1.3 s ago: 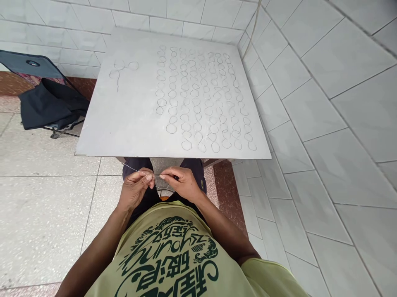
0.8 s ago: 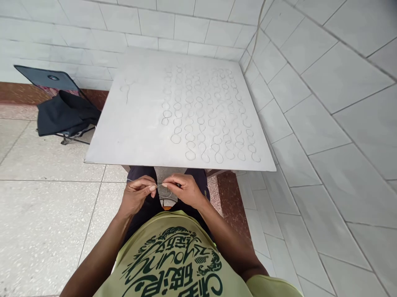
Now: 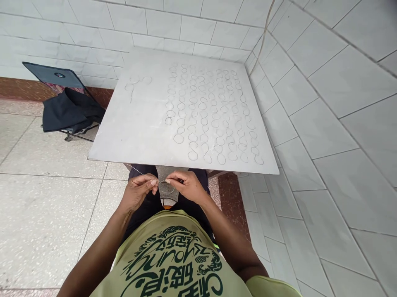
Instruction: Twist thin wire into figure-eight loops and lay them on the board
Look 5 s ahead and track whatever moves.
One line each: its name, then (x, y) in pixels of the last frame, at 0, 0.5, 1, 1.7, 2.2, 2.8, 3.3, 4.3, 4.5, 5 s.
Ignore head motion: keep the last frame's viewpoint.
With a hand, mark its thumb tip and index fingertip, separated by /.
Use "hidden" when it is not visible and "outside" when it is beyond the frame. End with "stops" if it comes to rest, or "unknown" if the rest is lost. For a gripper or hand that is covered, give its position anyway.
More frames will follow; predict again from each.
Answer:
thin metal wire: (155, 181) (167, 180) (166, 176) (160, 180) (172, 181) (170, 185) (167, 183) (166, 192) (167, 191) (165, 186)
left hand: (156, 181)/(157, 182) (165, 179)/(165, 178) (165, 179)/(165, 177) (161, 181)/(162, 182) (169, 191)/(168, 195) (173, 194)/(172, 197) (167, 197)/(168, 201) (168, 199)/(167, 203) (169, 197)/(169, 202) (169, 192)/(166, 200)
right hand: (166, 180)/(165, 183) (172, 172)/(169, 172) (170, 177)/(167, 178) (166, 183)/(165, 186) (169, 180)/(167, 178) (169, 171)/(168, 170) (171, 165)/(168, 162) (163, 185)/(161, 183) (167, 185)/(162, 177) (171, 180)/(163, 178)

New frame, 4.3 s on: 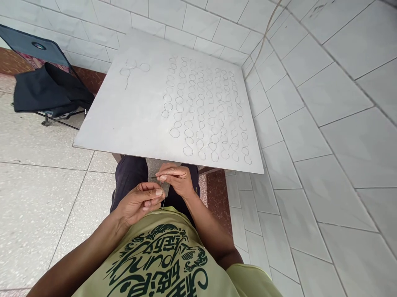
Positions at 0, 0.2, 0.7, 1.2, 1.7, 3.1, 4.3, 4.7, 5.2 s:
thin metal wire: (161, 186) (162, 185) (160, 180) (158, 180) (157, 182) (162, 135) (170, 153) (164, 158) (162, 165)
left hand: (163, 192)/(162, 197) (165, 190)/(164, 195) (163, 186)/(160, 194) (162, 187)/(158, 194) (160, 186)/(156, 194) (157, 140)/(157, 143) (165, 146)/(166, 149) (167, 146)/(168, 144) (163, 157)/(172, 156)
right hand: (158, 178)/(156, 176) (162, 179)/(158, 170) (166, 174)/(158, 171) (161, 176)/(156, 169) (160, 174)/(154, 174) (168, 141)/(165, 139) (178, 155)/(170, 158) (169, 163)/(162, 167) (169, 167)/(161, 166)

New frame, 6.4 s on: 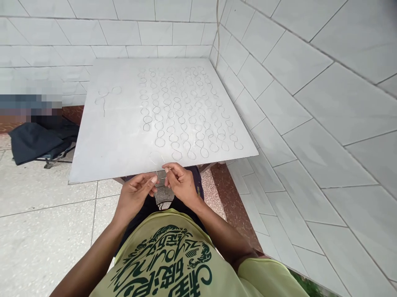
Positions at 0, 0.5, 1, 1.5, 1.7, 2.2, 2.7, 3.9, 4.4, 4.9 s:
thin metal wire: (163, 173) (160, 172) (162, 180) (160, 179) (156, 176) (156, 177) (156, 178) (163, 184) (165, 189) (165, 193)
left hand: (156, 177)/(158, 177) (156, 179)/(156, 179) (155, 185)/(161, 179) (155, 182)/(161, 177) (155, 178)/(158, 178) (155, 181)/(156, 181) (161, 182)/(160, 186) (167, 186)/(167, 187) (167, 195)/(168, 196) (164, 198)/(165, 198)
right hand: (166, 170)/(162, 169) (161, 181)/(159, 179) (165, 170)/(158, 170) (162, 172)/(159, 170) (161, 171)/(158, 170) (163, 179)/(158, 172) (160, 180)/(162, 180) (169, 173)/(167, 157) (164, 177)/(164, 183) (165, 184)/(166, 188)

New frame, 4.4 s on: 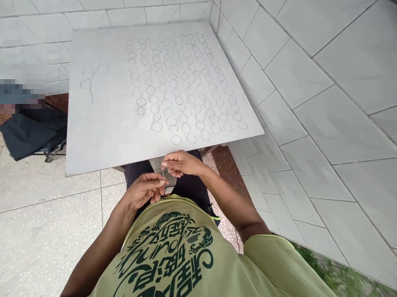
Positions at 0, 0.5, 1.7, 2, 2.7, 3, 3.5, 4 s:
thin metal wire: (164, 177) (165, 180) (166, 169) (165, 166) (164, 166) (165, 166) (162, 164) (153, 152)
left hand: (166, 182)/(168, 183) (163, 185)/(165, 185) (164, 174)/(165, 177) (155, 162)/(164, 166) (159, 164)/(157, 181) (157, 163)/(160, 179) (155, 165)/(162, 170) (152, 155)/(153, 159)
right hand: (162, 165)/(162, 171) (163, 171)/(165, 175) (164, 161)/(166, 167) (163, 158)/(166, 165) (161, 155)/(165, 161) (166, 150)/(166, 160) (165, 150)/(170, 163) (177, 147)/(173, 158)

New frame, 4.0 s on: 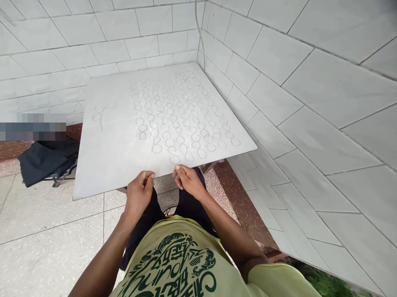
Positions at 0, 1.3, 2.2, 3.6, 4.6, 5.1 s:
thin metal wire: (155, 172) (161, 164) stops
thin metal wire: (111, 105) (111, 105) (111, 105) (132, 189) (149, 193) (159, 197)
left hand: (154, 175)/(155, 178) (145, 165)/(146, 165) (125, 119)/(122, 115) (127, 195)/(127, 198) (146, 193)/(149, 192) (155, 198)/(155, 199)
right hand: (176, 166)/(174, 177) (181, 191)/(183, 201) (177, 198)/(183, 207) (142, 187)/(141, 193) (148, 187)/(153, 197) (153, 185)/(161, 193)

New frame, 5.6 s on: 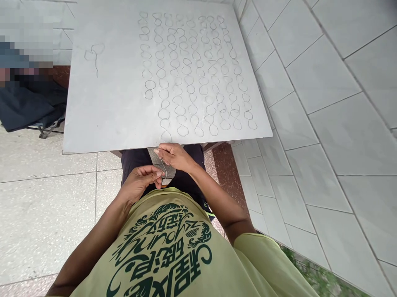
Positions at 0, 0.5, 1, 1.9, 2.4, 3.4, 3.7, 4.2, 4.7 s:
thin metal wire: (164, 169) (166, 173) (150, 163) (152, 168) (149, 176) (150, 163) (148, 162) (149, 166) (156, 169)
left hand: (163, 173)/(163, 175) (168, 176)/(169, 177) (154, 164)/(154, 163) (146, 169)/(149, 166) (145, 171)/(146, 172) (153, 171)/(155, 166) (151, 167)/(152, 164) (154, 172)/(154, 173) (156, 180)/(156, 183)
right hand: (154, 150)/(163, 159) (150, 156)/(160, 164) (153, 166)/(158, 172) (153, 170)/(157, 177) (155, 171)/(157, 177) (160, 168)/(152, 166) (158, 167)/(153, 166) (161, 164)/(157, 160) (151, 171)/(152, 168)

